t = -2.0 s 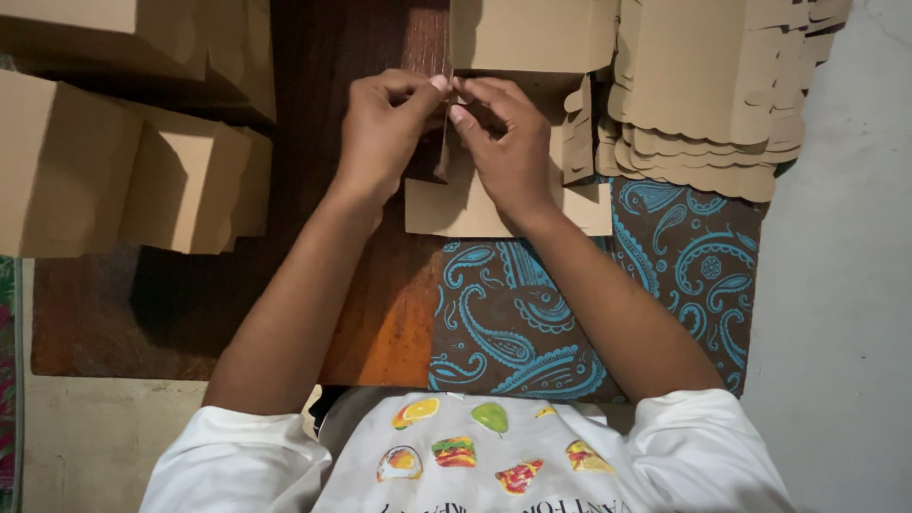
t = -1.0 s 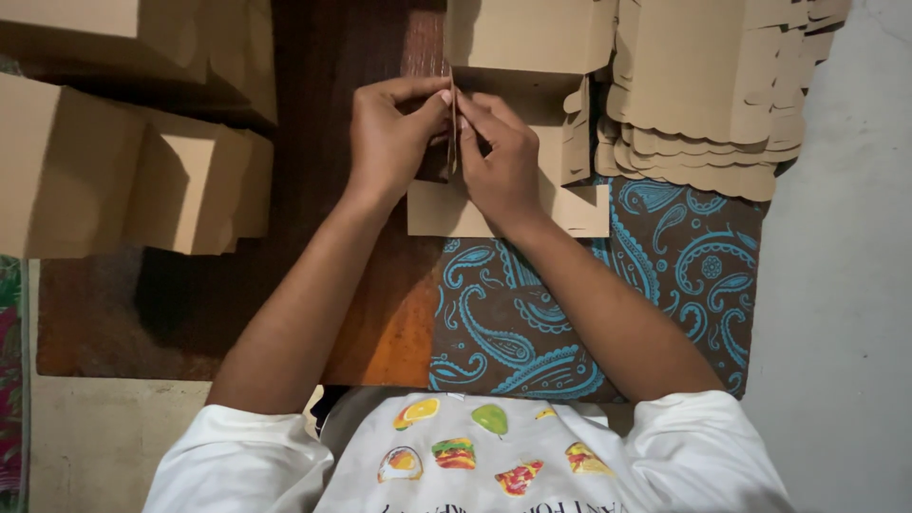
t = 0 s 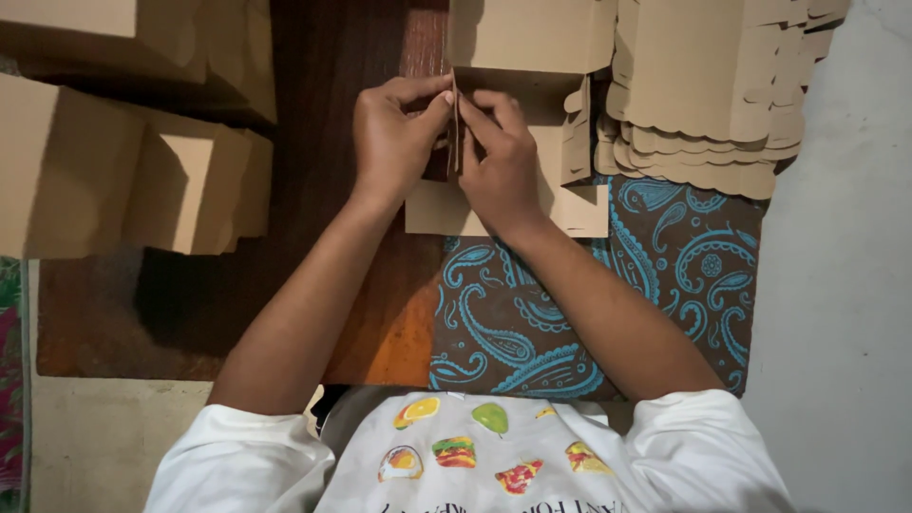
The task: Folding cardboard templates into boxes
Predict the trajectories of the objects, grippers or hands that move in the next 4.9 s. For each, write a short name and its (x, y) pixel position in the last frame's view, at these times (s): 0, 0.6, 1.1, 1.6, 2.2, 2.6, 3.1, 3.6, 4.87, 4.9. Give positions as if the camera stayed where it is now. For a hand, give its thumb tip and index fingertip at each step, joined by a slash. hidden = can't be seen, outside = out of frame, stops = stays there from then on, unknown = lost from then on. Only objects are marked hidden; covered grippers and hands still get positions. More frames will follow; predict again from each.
brown cardboard box with scalloped lid: (519, 114) (518, 105) (521, 119) (519, 114) (528, 113) (533, 116) (531, 116) (529, 105) (540, 103) (541, 103)
left hand: (450, 94)/(450, 78) (445, 113)/(447, 71) (454, 111)/(452, 76) (586, 268)/(589, 219) (570, 233)/(561, 222) (561, 217)/(547, 228) (558, 211)/(542, 218) (568, 203)/(589, 178) (586, 203)/(580, 155) (585, 207)/(580, 157)
right hand: (472, 124)/(455, 90) (473, 140)/(460, 109) (606, 178)/(602, 156) (579, 201)/(602, 133) (610, 160)/(583, 139) (605, 147)/(598, 149) (605, 160)/(602, 139) (598, 166)/(593, 130) (585, 175)/(597, 137) (585, 175)/(598, 138)

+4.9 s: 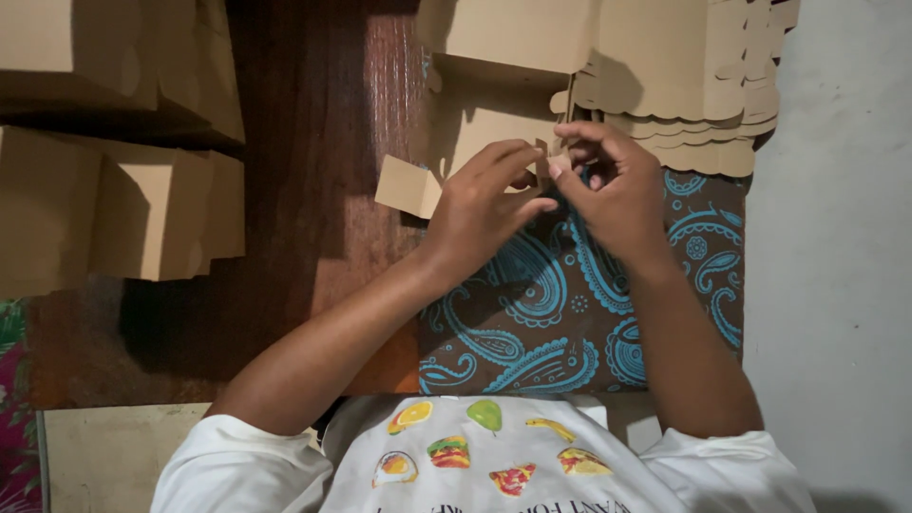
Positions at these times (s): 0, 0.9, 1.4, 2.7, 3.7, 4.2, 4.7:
brown cardboard box with scalloped lid: (500, 100) (487, 100) (482, 101) (482, 101) (477, 98) (476, 87) (474, 77)
left hand: (554, 200)/(543, 151) (547, 185)/(540, 156) (535, 179)/(531, 154) (455, 131)/(416, 125) (398, 151)/(398, 150) (405, 154)/(399, 148) (408, 141)/(410, 145)
right hand: (554, 168)/(562, 130) (555, 156)/(575, 123) (552, 159)/(566, 132) (552, 159)/(548, 152) (420, 215)/(430, 230) (437, 178)/(456, 177) (424, 172)/(410, 129)

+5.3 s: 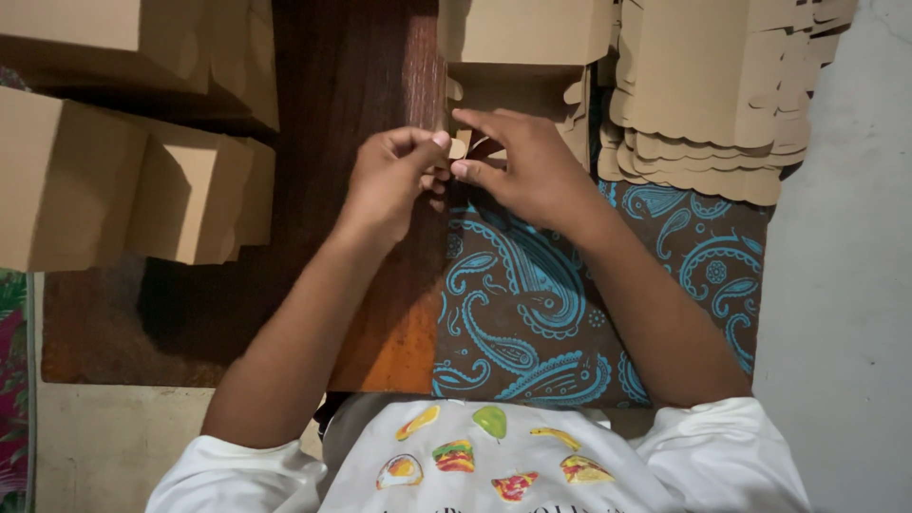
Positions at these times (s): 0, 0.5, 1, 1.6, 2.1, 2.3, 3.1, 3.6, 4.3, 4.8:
left hand: (450, 140)/(451, 150) (442, 131)/(437, 157) (453, 138)/(447, 160) (451, 138)/(454, 146) (453, 142)/(446, 154) (456, 142)/(452, 156) (453, 137)/(455, 144) (443, 128)/(436, 138) (445, 47)/(446, 33) (406, 94)/(451, 15)
right hand: (456, 170)/(452, 113) (473, 135)/(470, 143) (468, 146)/(460, 135) (472, 145)/(476, 138) (475, 156)/(472, 138) (465, 156)/(464, 140) (460, 153)/(455, 135) (452, 177)/(447, 146) (591, 53)/(598, 28) (590, 100)/(577, 38)

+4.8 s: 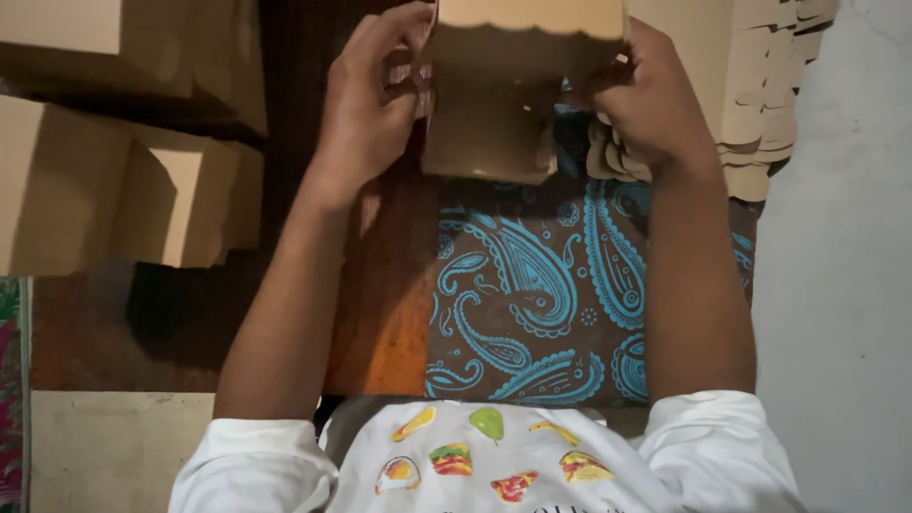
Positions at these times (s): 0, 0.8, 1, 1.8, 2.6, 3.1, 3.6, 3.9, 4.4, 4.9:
brown cardboard box with scalloped lid: (506, 83) (497, 117) (496, 116) (497, 122) (495, 128) (498, 130) (496, 132) (497, 132) (351, 45) outside
closed brown cardboard box: (40, 187) (40, 187) (40, 187) (40, 187) (40, 187) (40, 187) (40, 187) (9, 192) (54, 182) (71, 171)
left hand: (393, 95)/(435, 16) (425, 171)/(420, 81) (420, 168)/(422, 98) (415, 160)/(428, 109) (432, 145)/(423, 118) (427, 217)/(412, 160) unknown
right hand: (577, 98)/(562, 37) (556, 165)/(556, 110) (560, 166)/(556, 123) (557, 178)/(549, 150) (553, 189)/(538, 164) (533, 202)/(541, 147) (532, 201)/(540, 143) (533, 203)/(543, 147) (441, 181)/(475, 53) (138, 107)/outside

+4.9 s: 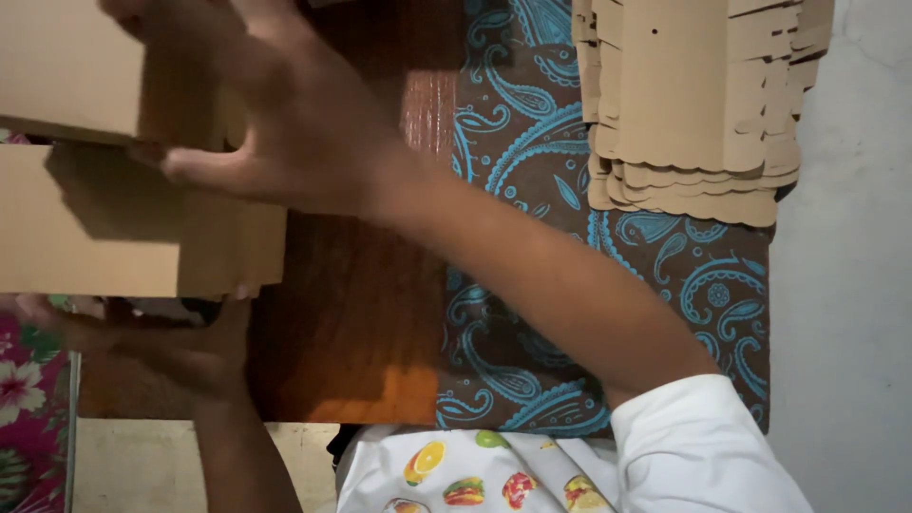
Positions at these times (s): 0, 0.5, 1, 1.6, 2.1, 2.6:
brown cardboard box with scalloped lid: (86, 64) (41, 54) stops
left hand: (251, 289)/(37, 313) (252, 289)/(41, 315) (252, 280)/(50, 303) (257, 290)/(50, 311) (252, 345)/(220, 330) (459, 281)/(444, 276)
right hand: (166, 161)/outside (113, 159)/outside (113, 144)/(84, 2) (94, 142)/outside (609, 125)/(598, 80) (648, 173)/(650, 132)

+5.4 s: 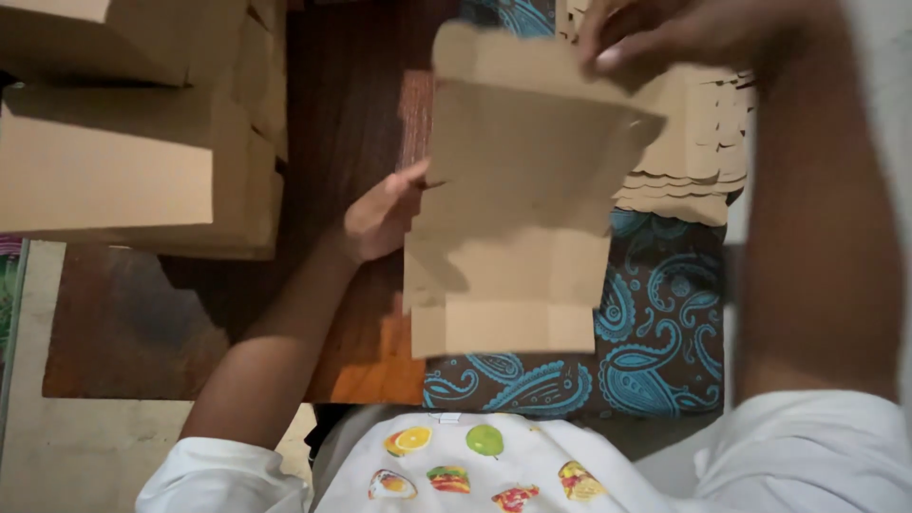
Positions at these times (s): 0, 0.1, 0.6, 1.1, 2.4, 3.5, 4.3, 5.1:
flat die-cut cardboard template: (516, 200) (505, 217) (487, 213) (487, 223) (489, 217) (488, 216) (489, 209) (485, 219)
left hand: (400, 178)/(447, 164) (432, 186)/(452, 149) (415, 139)/(402, 94) (447, 134)/(444, 97) (443, 134)/(446, 119) (467, 167)/(452, 116) (430, 157)/(439, 150) (431, 152)/(439, 149)

